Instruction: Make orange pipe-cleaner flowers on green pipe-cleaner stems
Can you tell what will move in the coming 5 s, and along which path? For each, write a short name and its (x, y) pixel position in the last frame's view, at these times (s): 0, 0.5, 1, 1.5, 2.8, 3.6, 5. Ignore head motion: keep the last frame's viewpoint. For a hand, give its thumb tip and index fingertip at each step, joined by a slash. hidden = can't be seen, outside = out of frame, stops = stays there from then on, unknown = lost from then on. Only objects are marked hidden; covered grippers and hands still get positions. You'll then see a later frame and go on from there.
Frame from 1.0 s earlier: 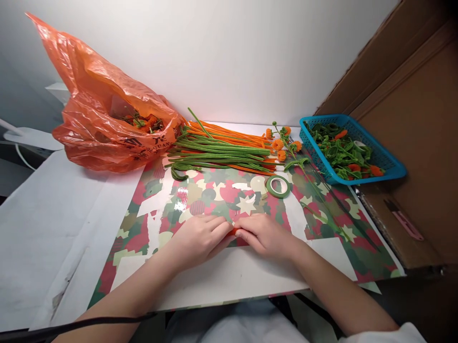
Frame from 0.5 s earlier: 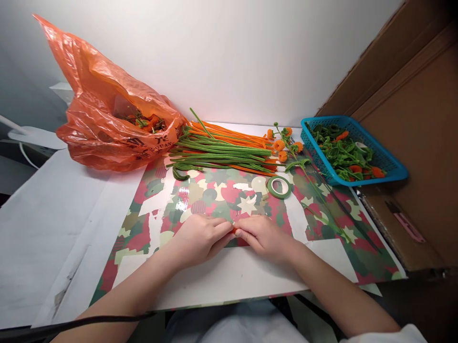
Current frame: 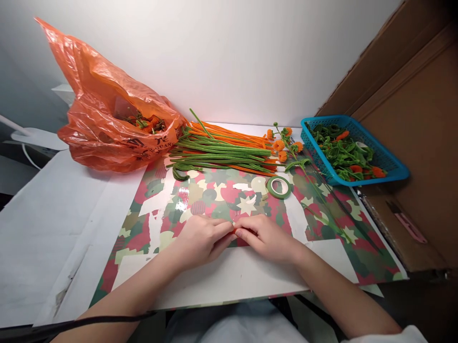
left hand: (232, 233)/(223, 241) (234, 232)/(228, 234) (235, 236)/(225, 240) (234, 234)/(228, 242) (234, 229)/(220, 245) (236, 232)/(229, 238) (233, 224)/(232, 222)
right hand: (239, 233)/(239, 243) (239, 226)/(245, 241) (240, 232)/(249, 246) (239, 233)/(240, 245) (235, 231)/(238, 238) (241, 230)/(251, 244) (246, 219)/(255, 238)

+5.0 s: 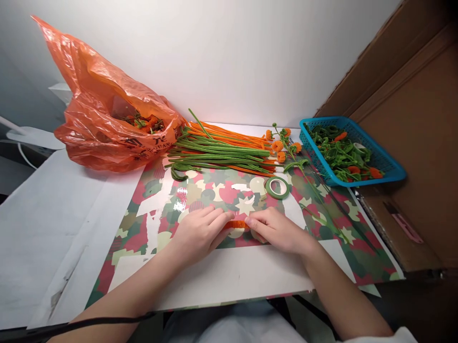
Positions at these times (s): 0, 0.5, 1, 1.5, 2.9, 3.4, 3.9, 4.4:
coiled orange pipe cleaner: (237, 224) (235, 227) (234, 217) (234, 221) (231, 206) (227, 205) (236, 208) (229, 209)
left hand: (231, 225)/(230, 222) (228, 228)/(218, 239) (222, 219)/(225, 216) (223, 221)/(220, 229) (217, 206)/(211, 214) (218, 206)/(216, 203) (232, 209)/(230, 211) (210, 207)/(211, 214)
right hand: (245, 219)/(253, 238) (242, 226)/(249, 239) (247, 213)/(258, 231) (245, 223)/(254, 235) (243, 204)/(248, 211) (242, 203)/(246, 214) (239, 207)/(245, 219) (244, 213)/(246, 217)

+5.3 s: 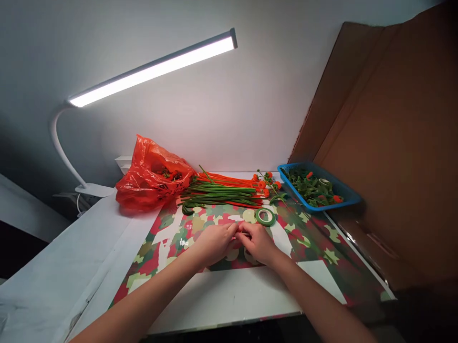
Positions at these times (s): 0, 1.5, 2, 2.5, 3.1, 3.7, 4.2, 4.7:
coiled orange pipe cleaner: (238, 232) (209, 218) (208, 219) (205, 217) (200, 165) (194, 168) (198, 169) (218, 186)
green pipe cleaner: hidden hidden hidden (271, 111) (233, 212) (223, 217) (227, 221) (233, 229)
left hand: (234, 238)/(232, 238) (210, 215)/(207, 230) (209, 214)/(206, 229) (206, 210)/(203, 226) (200, 163)/(200, 168) (195, 165)/(194, 168) (197, 166)/(198, 169) (212, 175)/(218, 180)
right hand: (237, 233)/(237, 239) (213, 201)/(212, 201) (213, 195)/(212, 196) (266, 131)/(261, 131) (220, 196)/(224, 207) (217, 207)/(222, 219) (219, 207)/(222, 217) (222, 202)/(223, 211)

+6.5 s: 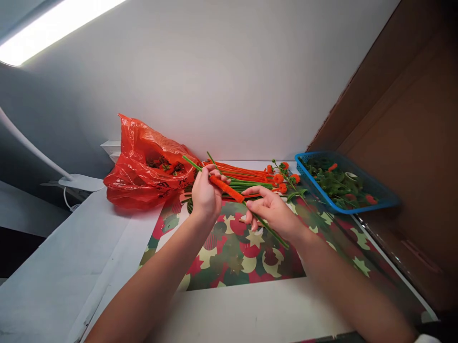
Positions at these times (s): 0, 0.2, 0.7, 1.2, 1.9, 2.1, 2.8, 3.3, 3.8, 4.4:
coiled orange pipe cleaner: (226, 188) (235, 184) (251, 210) (248, 192) (251, 203) (250, 204) (241, 183) (246, 194) (247, 195) (244, 187)
green pipe cleaner: (241, 200) (256, 179) (269, 180) (268, 180) (269, 188) (267, 188) (263, 184) (266, 184) (268, 183) (261, 179)
left hand: (208, 166)/(214, 169) (215, 164)/(220, 172) (256, 196)/(249, 208) (252, 184)/(245, 179) (253, 198)/(257, 200) (252, 199)/(254, 203) (253, 183)/(249, 181) (257, 188)/(253, 192) (258, 191)/(254, 194) (253, 185)/(252, 183)
right hand: (246, 200)/(244, 196) (262, 187)/(259, 181) (265, 185)/(264, 188) (266, 178)/(267, 184) (265, 190)/(269, 197) (264, 190)/(269, 198) (257, 183)/(260, 190) (265, 179)/(266, 181) (271, 175)/(273, 174) (277, 182)/(265, 173)

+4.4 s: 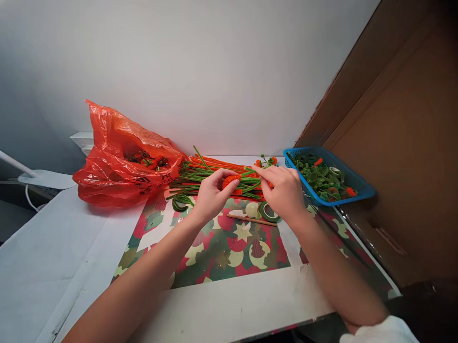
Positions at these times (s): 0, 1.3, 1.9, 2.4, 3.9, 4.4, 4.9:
coiled orange pipe cleaner: (230, 182) (233, 179) (237, 175) (238, 178) (239, 177) (239, 177) (240, 180)
green pipe cleaner: (248, 173) (248, 178) (246, 181) (247, 183) (246, 180) (247, 179) (250, 183)
left hand: (239, 180)/(238, 178) (239, 179)/(239, 176) (238, 180)/(236, 172) (239, 180)/(237, 176) (241, 180)/(238, 172) (239, 176)/(237, 175) (232, 179)/(230, 187)
right hand: (264, 176)/(252, 167) (258, 178)/(253, 181) (257, 178)/(253, 180) (256, 179)/(254, 181) (251, 179)/(253, 173) (249, 180)/(251, 175) (254, 167)/(253, 181)

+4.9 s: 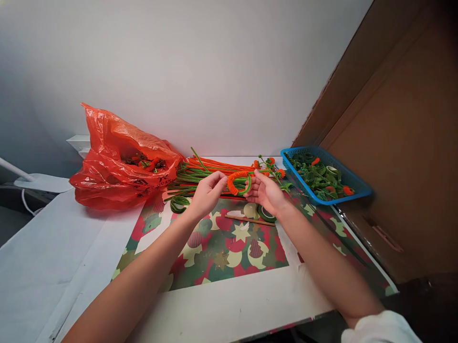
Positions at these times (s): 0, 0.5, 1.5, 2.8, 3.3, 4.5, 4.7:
coiled orange pipe cleaner: (237, 181) (228, 176) (234, 187) (232, 200) (230, 201) (242, 191) (243, 192)
green pipe cleaner: (248, 184) (241, 174) (241, 204) (237, 217) (235, 217) (253, 215) (256, 215)
left hand: (230, 179)/(227, 188) (211, 175)/(210, 182) (219, 176)/(215, 186) (226, 181)/(221, 189) (219, 177)/(214, 186) (221, 173)/(224, 178) (230, 186)/(232, 192)
right hand: (251, 168)/(250, 182) (265, 159)/(264, 178) (237, 186)/(239, 192) (226, 193)/(227, 196) (222, 197)/(225, 202) (237, 179)/(235, 194) (241, 175)/(241, 195)

